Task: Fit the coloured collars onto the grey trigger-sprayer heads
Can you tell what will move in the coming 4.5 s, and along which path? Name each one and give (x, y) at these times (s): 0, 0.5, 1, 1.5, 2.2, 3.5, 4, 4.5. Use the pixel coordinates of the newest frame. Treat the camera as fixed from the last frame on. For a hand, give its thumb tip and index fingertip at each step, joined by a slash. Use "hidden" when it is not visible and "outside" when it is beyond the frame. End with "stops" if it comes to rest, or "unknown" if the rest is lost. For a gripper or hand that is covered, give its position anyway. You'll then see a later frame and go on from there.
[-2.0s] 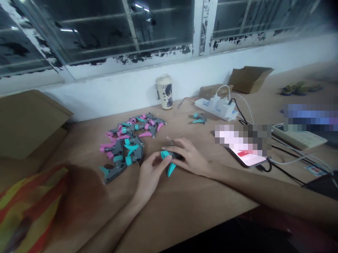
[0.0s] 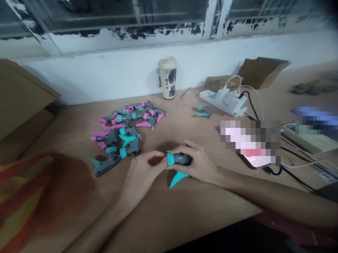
grey sprayer head with teal trigger and collar: (180, 164) (177, 162) (183, 153) (179, 162) (179, 162) (179, 160) (179, 164) (178, 160)
small white round gasket insert: hidden hidden (157, 151) (169, 157) (169, 159) hidden hidden hidden
left hand: (167, 161)/(167, 163) (165, 159)/(164, 163) (157, 153)/(156, 156) (164, 157)/(164, 161) (166, 163)/(166, 160) (167, 165)/(173, 165) (168, 163)/(169, 166) (166, 161)/(170, 157)
right hand: (170, 169)/(169, 155) (168, 165)/(167, 154) (172, 158)/(174, 147) (172, 170)/(168, 152) (173, 169)/(169, 153) (174, 166)/(170, 149) (172, 170)/(168, 154) (173, 165)/(169, 151)

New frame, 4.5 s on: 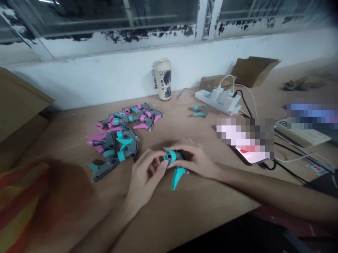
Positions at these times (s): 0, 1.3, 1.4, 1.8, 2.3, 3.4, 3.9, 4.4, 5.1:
grey sprayer head with teal trigger and collar: (176, 161) (198, 114) stops
grey sprayer head with teal trigger and collar: (129, 150) (128, 153) (134, 154) (161, 156) (173, 154) (176, 153) (174, 153) stops
left hand: (164, 163)/(168, 158) (125, 161)/(125, 157) unknown
right hand: (171, 166)/(166, 152) (171, 135)/(170, 123) (162, 156)/(158, 139) (164, 162)/(157, 154) (168, 162)/(164, 156) (172, 160)/(166, 153) (172, 160)/(166, 154) (172, 158)/(165, 154) (173, 156)/(168, 150)

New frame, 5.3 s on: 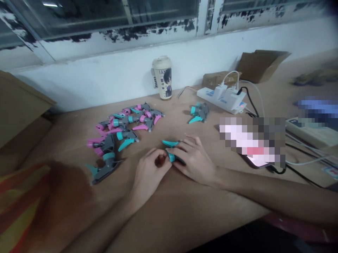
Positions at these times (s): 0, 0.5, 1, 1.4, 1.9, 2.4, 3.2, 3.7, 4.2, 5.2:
grey sprayer head with teal trigger and collar: (174, 153) (172, 151) (175, 148) (173, 153) (172, 154) (174, 152) (176, 146) (198, 108) (186, 118) (187, 115)
small white round gasket insert: hidden hidden (161, 150) (170, 157) hidden hidden hidden hidden hidden hidden
left hand: (166, 160)/(166, 163) (164, 160)/(163, 167) (156, 153)/(158, 155) (163, 159)/(163, 163) (167, 160)/(168, 160) (169, 159)/(168, 161) (167, 156)/(169, 154) (161, 153)/(159, 145) (158, 155)/(157, 149) (163, 161)/(164, 161)
right hand: (173, 160)/(168, 154) (174, 159)/(168, 153) (175, 155)/(170, 146) (173, 161)/(168, 153) (174, 161)/(168, 155) (175, 159)/(169, 156) (175, 152)/(170, 147) (196, 111)/(197, 104) (173, 117)/(173, 112) (119, 141)/(120, 133)

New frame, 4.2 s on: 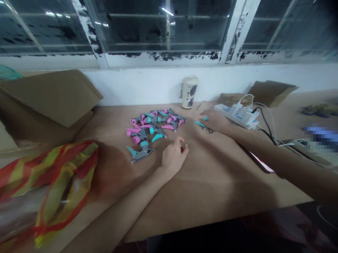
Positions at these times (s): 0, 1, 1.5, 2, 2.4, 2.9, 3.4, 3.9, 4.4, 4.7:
grey sprayer head with teal trigger and collar: (158, 134) (159, 132) (205, 138) (203, 156) (205, 157) (202, 156) (202, 155) (202, 154) (204, 148) (204, 149)
small white round gasket insert: hidden hidden hidden hidden hidden hidden hidden hidden (193, 141) (199, 145)
left hand: (185, 147)/(183, 143) (190, 153)/(189, 154) (197, 152)/(194, 154) (197, 154)/(196, 146) (199, 153)/(198, 146) (198, 152)/(198, 146) (198, 148)/(194, 145) (195, 149)/(196, 152) (191, 140)/(192, 143) (196, 144)/(195, 147)
right hand: (198, 120)/(197, 117) (153, 132)/(153, 126) (202, 138)/(199, 133) (198, 156)/(194, 148) (199, 156)/(195, 149) (198, 153)/(195, 148) (199, 150)/(198, 148) (200, 149)/(199, 148) (201, 150)/(201, 140) (201, 151)/(199, 140)

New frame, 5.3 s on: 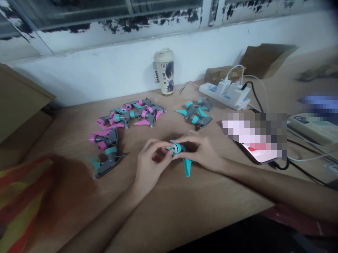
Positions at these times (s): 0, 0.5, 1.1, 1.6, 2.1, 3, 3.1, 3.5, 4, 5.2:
grey sprayer head with teal trigger and collar: (182, 152) (182, 153) (183, 154) (182, 154) (181, 155) (188, 138) (192, 131) (199, 122) (200, 120) (200, 120)
grey sprayer head with teal trigger and collar: (107, 164) (107, 164) (107, 164) (107, 164) (107, 164) (107, 164) (107, 164) (109, 161) (127, 173) (180, 178)
left hand: (171, 152)/(173, 149) (173, 153)/(172, 153) (174, 153)/(173, 156) (173, 154)/(173, 153) (172, 153)/(172, 154) (160, 150)/(164, 146) (159, 155)/(162, 151) (110, 157)/(102, 155) (133, 158)/(120, 170) (168, 178)/(170, 167)
right hand: (175, 158)/(172, 144) (175, 158)/(172, 145) (174, 159)/(172, 147) (173, 158)/(171, 147) (173, 158)/(171, 148) (181, 141)/(177, 131) (184, 132)/(181, 122) (186, 110)/(192, 108) (153, 162)/(158, 150) (169, 191)/(166, 175)

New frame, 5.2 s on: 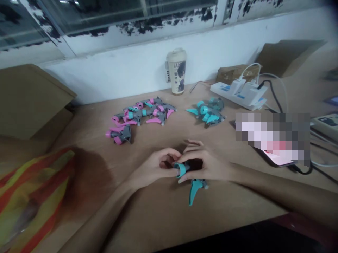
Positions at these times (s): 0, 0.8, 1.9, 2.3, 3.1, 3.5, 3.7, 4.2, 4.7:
grey sprayer head with teal trigger and collar: (191, 174) (192, 179) (191, 166) stops
small white round gasket insert: hidden hidden hidden (169, 147) (183, 156) hidden hidden hidden hidden
left hand: (180, 173)/(183, 162) (185, 180)/(181, 167) (176, 162)/(180, 165) (165, 150)/(166, 152) (180, 159)/(180, 157) (180, 161)/(179, 162) (181, 160)/(181, 163) (178, 160)/(181, 160) (181, 166)/(185, 160)
right hand: (181, 185)/(178, 170) (183, 189)/(181, 173) (182, 166)/(184, 158) (181, 167)/(183, 155) (183, 169)/(182, 154) (183, 168)/(182, 155) (183, 168)/(181, 154) stops

